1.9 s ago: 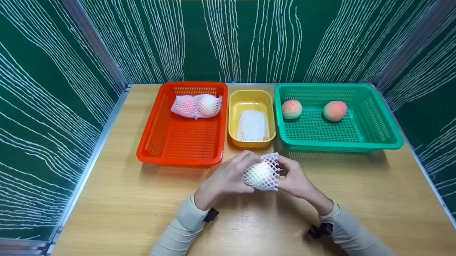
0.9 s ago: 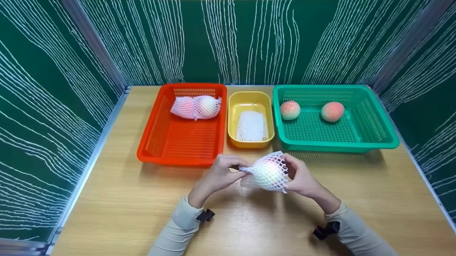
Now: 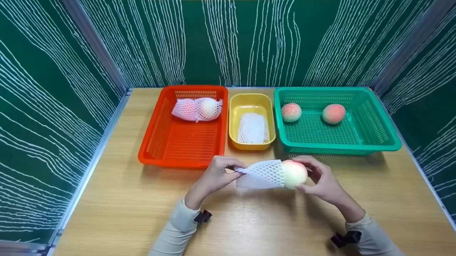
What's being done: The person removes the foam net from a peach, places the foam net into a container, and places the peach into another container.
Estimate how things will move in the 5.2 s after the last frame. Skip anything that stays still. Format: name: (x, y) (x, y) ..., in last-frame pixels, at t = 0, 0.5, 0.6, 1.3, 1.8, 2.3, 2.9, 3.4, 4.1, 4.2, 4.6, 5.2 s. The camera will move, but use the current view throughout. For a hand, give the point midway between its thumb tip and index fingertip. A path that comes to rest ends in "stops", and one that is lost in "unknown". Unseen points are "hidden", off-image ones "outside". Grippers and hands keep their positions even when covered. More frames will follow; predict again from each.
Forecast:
pale yellow-pink peach: (293, 174) (300, 174) (300, 174) (295, 176) (295, 174) (299, 170) (301, 168) (308, 149) (315, 98) (313, 93) (310, 92) (316, 100)
white foam net: (261, 175) (259, 160) (258, 152) (256, 112) (258, 123) (255, 126) stops
left hand: (254, 169) (251, 159) (251, 153) (261, 119) (265, 130) (272, 139) (273, 142) (281, 138) (304, 145) (304, 145) stops
right hand: (303, 171) (310, 171) (309, 171) (304, 174) (305, 173) (308, 168) (309, 165) (316, 147) (322, 94) (321, 90) (317, 89) (321, 98)

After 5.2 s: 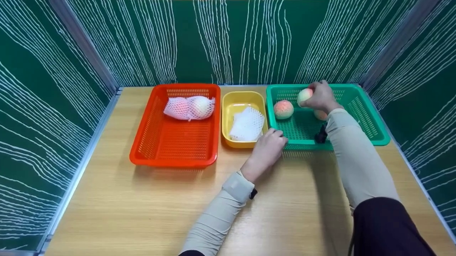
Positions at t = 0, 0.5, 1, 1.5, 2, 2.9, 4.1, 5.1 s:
pale yellow-pink peach: (307, 97) (304, 102) (303, 106) (303, 108) stops
left hand: (293, 141) (294, 140) (293, 140) (293, 141) (293, 141) (296, 143) (248, 155) (199, 101)
right hand: (312, 95) (309, 100) (308, 104) (307, 106) (307, 106) (305, 106) (274, 152) (213, 166)

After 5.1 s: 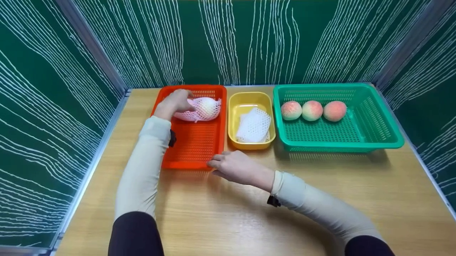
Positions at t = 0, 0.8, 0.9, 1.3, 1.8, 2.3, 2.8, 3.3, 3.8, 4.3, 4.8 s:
pink-red peach: (185, 112) (190, 109) (190, 109) (188, 109) (180, 115) (185, 115) (204, 123) (225, 137) (252, 158) (256, 165) (255, 169)
white foam net: (185, 114) (191, 111) (191, 111) (188, 111) (184, 117) (190, 116) (209, 125) (231, 138) (258, 158) (262, 165) (260, 169)
left hand: (204, 102) (201, 108) (202, 108) (200, 108) (192, 113) (198, 113) (216, 123) (239, 136) (267, 156) (270, 165) (266, 168)
right hand: (218, 168) (220, 165) (220, 165) (220, 165) (220, 165) (222, 167) (236, 171) (259, 175) (280, 172) (289, 173) (290, 171)

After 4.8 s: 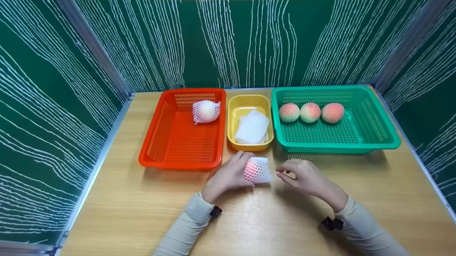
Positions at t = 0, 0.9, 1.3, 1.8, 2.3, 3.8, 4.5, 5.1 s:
pink-red peach: (253, 170) (259, 168) (258, 164) (259, 164) (261, 167) (251, 174) (258, 174) (266, 173)
white foam net: (257, 170) (263, 170) (260, 167) (261, 167) (265, 170) (261, 177) stops
left hand: (264, 169) (270, 168) (263, 164) (267, 164) (273, 167) (270, 173) (262, 171) (255, 168)
right hand: (287, 172) (287, 177) (287, 176) (287, 176) (286, 178) (272, 177) (271, 177) (277, 176)

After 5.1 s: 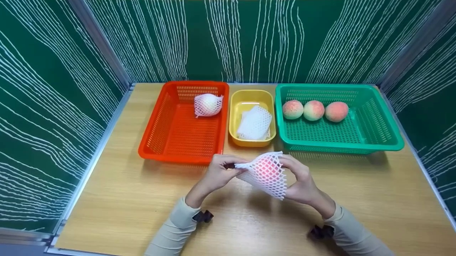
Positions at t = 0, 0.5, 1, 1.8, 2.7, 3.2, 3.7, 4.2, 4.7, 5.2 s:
pink-red peach: (268, 171) (277, 172) (295, 171) (304, 164) (306, 161) (305, 163) (308, 163) (310, 156) (317, 124) (314, 94)
white foam net: (265, 174) (264, 173) (258, 168) (254, 128) (250, 108) (249, 114) stops
left hand: (257, 165) (255, 164) (251, 161) (250, 133) (259, 117) (270, 124) (273, 131) (272, 129) (280, 134) (299, 142)
right hand: (279, 174) (290, 175) (308, 172) (316, 165) (318, 163) (318, 163) (319, 164) (322, 156) (327, 123) (323, 92)

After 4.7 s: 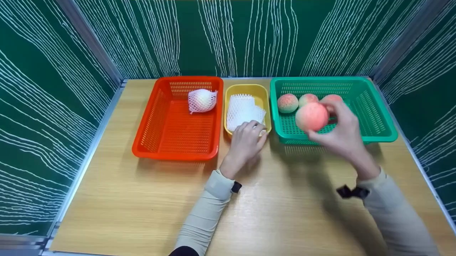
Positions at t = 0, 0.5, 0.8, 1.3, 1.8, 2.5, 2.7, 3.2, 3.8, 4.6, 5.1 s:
pink-red peach: (312, 117) (308, 88) (306, 85) (302, 85) stops
left hand: (276, 129) (294, 136) (297, 137) (297, 138) (297, 137) (296, 137) (296, 138) (279, 135) (246, 139) (212, 101) (213, 92)
right hand: (322, 116) (317, 85) (314, 82) (310, 83) (309, 83) (310, 79) (308, 80) (301, 103) (278, 134) (241, 161) (217, 158)

